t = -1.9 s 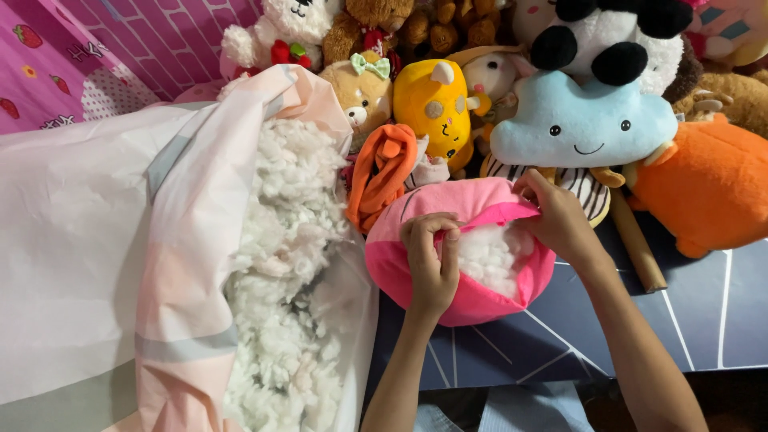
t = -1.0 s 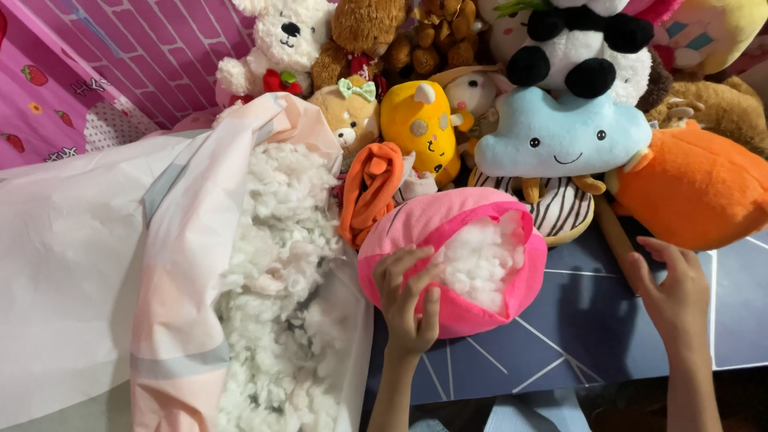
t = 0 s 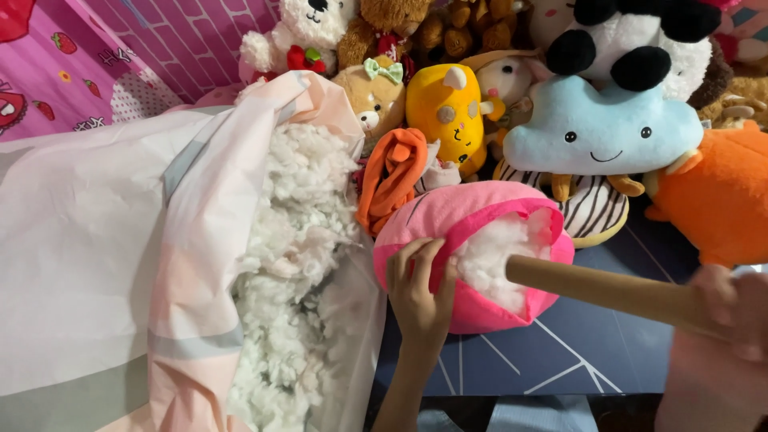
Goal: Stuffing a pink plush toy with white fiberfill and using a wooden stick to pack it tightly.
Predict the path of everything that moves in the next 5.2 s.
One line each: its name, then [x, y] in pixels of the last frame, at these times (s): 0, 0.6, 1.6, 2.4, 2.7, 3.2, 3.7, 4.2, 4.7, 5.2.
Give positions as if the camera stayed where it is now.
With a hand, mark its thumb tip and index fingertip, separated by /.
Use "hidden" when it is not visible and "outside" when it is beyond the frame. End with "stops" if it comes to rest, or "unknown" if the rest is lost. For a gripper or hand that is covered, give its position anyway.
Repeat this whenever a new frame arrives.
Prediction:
wooden stick: [630, 295] [502, 239] [486, 259] [503, 247] [527, 259] [509, 255] [573, 313] [489, 262] [544, 294] [494, 260]
left hand: [452, 256]/[442, 241] [441, 256]/[450, 256] [409, 242]/[421, 249] [425, 245]/[432, 247] [425, 248]/[431, 250] [421, 250]/[426, 250] [460, 307]/[466, 299] [461, 296]/[462, 292] [453, 279]/[447, 288] [429, 278]/[434, 292]
right hand: outside/[746, 351] [506, 238]/[500, 251] [522, 258]/[501, 271] [560, 252]/[537, 259] [602, 286]/[570, 288] [570, 272]/[544, 279] [680, 358]/[641, 351] [502, 275]/[492, 280] [632, 316]/[596, 320] [543, 265]/[521, 274]

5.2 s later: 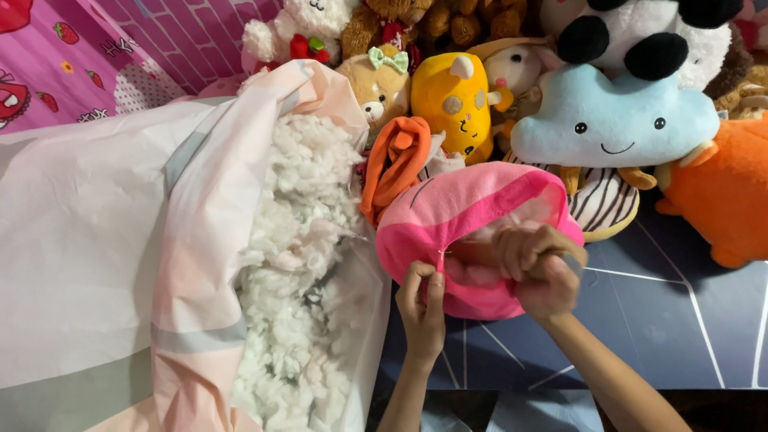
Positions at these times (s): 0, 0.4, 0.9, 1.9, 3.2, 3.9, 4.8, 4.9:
wooden stick: [504, 257] [526, 254] [612, 279] [510, 257] [507, 264] [501, 273] [581, 249] [552, 237]
left hand: [435, 274]/[440, 288] [438, 275]/[442, 289] [462, 302]/[457, 276] [460, 322]/[453, 316] [459, 316]/[454, 312] [430, 303]/[431, 299] [473, 219]/[486, 186] [478, 216]/[494, 191]
right hand: [555, 262]/[531, 271] [583, 266]/[553, 274] outside/[689, 300] [518, 259]/[510, 272] [539, 271]/[517, 279] [547, 284]/[521, 292] [691, 266]/[637, 268] [603, 248]/[575, 253]

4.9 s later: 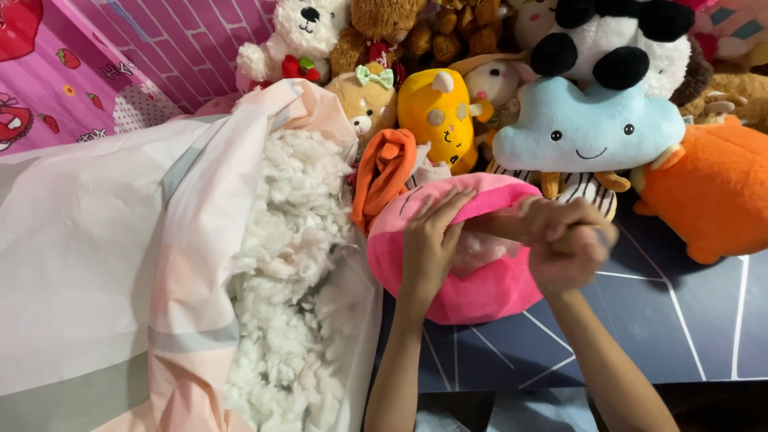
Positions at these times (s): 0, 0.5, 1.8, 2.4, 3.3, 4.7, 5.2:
wooden stick: [528, 229] [598, 267] [518, 220] [560, 246] [566, 239] [532, 199] [517, 236]
left hand: [462, 214]/[475, 190] [447, 207]/[463, 190] [459, 209]/[468, 206] [460, 210]/[467, 192] [454, 208]/[462, 190] [468, 210]/[483, 194] [466, 210]/[480, 192]
right hand: [573, 236]/[549, 243] [724, 323]/[665, 308] [530, 218]/[518, 227] [619, 283]/[588, 276] [638, 261]/[604, 266] [543, 191]/[525, 208] [540, 249]/[523, 255]

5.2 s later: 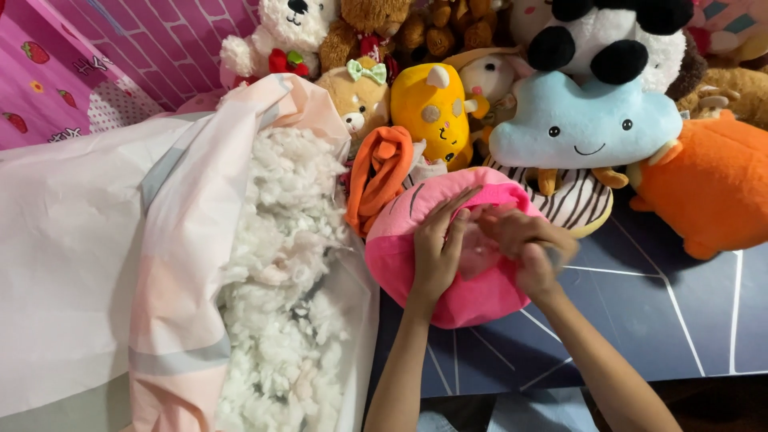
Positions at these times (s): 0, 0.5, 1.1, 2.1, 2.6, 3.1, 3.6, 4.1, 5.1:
wooden stick: [518, 236] [570, 251] [541, 245] [543, 239] [511, 227] [533, 222] [552, 230] [553, 243] [555, 247]
left hand: [465, 210]/[478, 191] [457, 211]/[466, 188] [456, 204]/[471, 195] [450, 207]/[468, 202] [446, 210]/[464, 214] [450, 209]/[466, 217] [446, 209]/[462, 208] [447, 208]/[466, 202] [444, 212]/[461, 219]
right hand: [543, 249]/[524, 255] [665, 268]/[613, 281] [605, 257]/[573, 267] [618, 257]/[587, 262] [536, 231]/[516, 239] [580, 223]/[553, 232] [637, 233]/[600, 244] [626, 253]/[591, 260] [644, 241]/[607, 259]

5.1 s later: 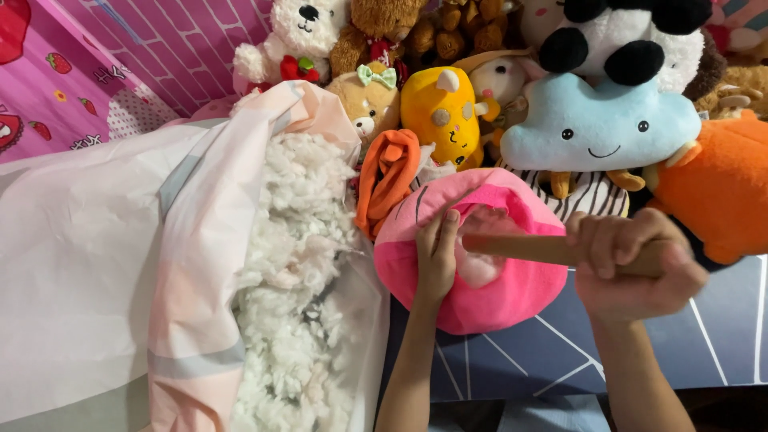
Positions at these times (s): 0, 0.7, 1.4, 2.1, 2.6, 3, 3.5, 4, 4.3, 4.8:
wooden stick: [566, 251] [509, 247] [564, 257] [563, 261] [513, 287] [544, 282] [567, 274] [499, 275] [579, 280] [576, 287]
left hand: [454, 215]/[471, 222] [454, 216]/[471, 212] [506, 270]/[499, 247] [495, 312]/[495, 306] [475, 331]/[488, 332] [482, 330]/[492, 338] [479, 329]/[493, 337] [498, 327]/[503, 333] [505, 330]/[499, 324] [497, 330]/[512, 332]
right hand: [660, 246]/[621, 264] [556, 243]/[529, 253] [598, 248]/[584, 264] [609, 253]/[598, 275] [515, 275]/[513, 295] [582, 292]/[560, 301] [662, 265]/[618, 286] [545, 275]/[519, 284] [691, 292]/[632, 295] [644, 306]/[617, 311]

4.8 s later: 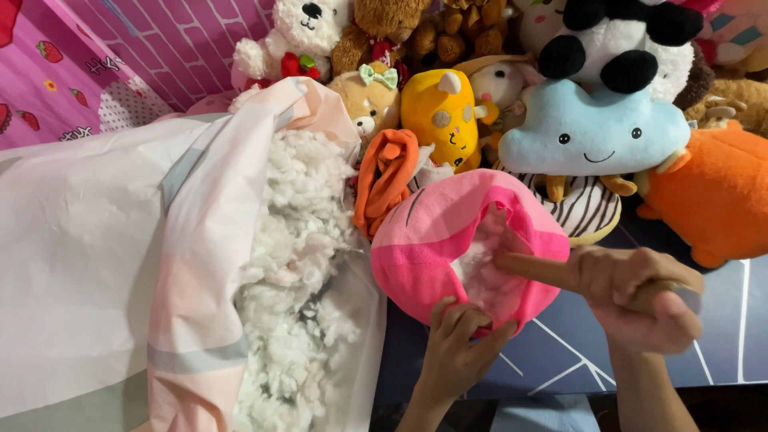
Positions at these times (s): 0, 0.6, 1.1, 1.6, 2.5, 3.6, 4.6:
wooden stick: [582, 278] [533, 254] [522, 277] [544, 257] [562, 253] [531, 234] [670, 235]
left hand: [498, 324]/[514, 325] [505, 316]/[513, 322] [511, 321]/[512, 327] [505, 320]/[514, 323] [495, 316]/[511, 314] [503, 319]/[509, 317] [437, 301]/[422, 260]
right hand: [649, 294]/[620, 302] [547, 262]/[538, 274] [535, 271]/[529, 291] [566, 255]/[556, 272] [603, 271]/[575, 276] [562, 239]/[552, 250] [669, 227]/[656, 232]

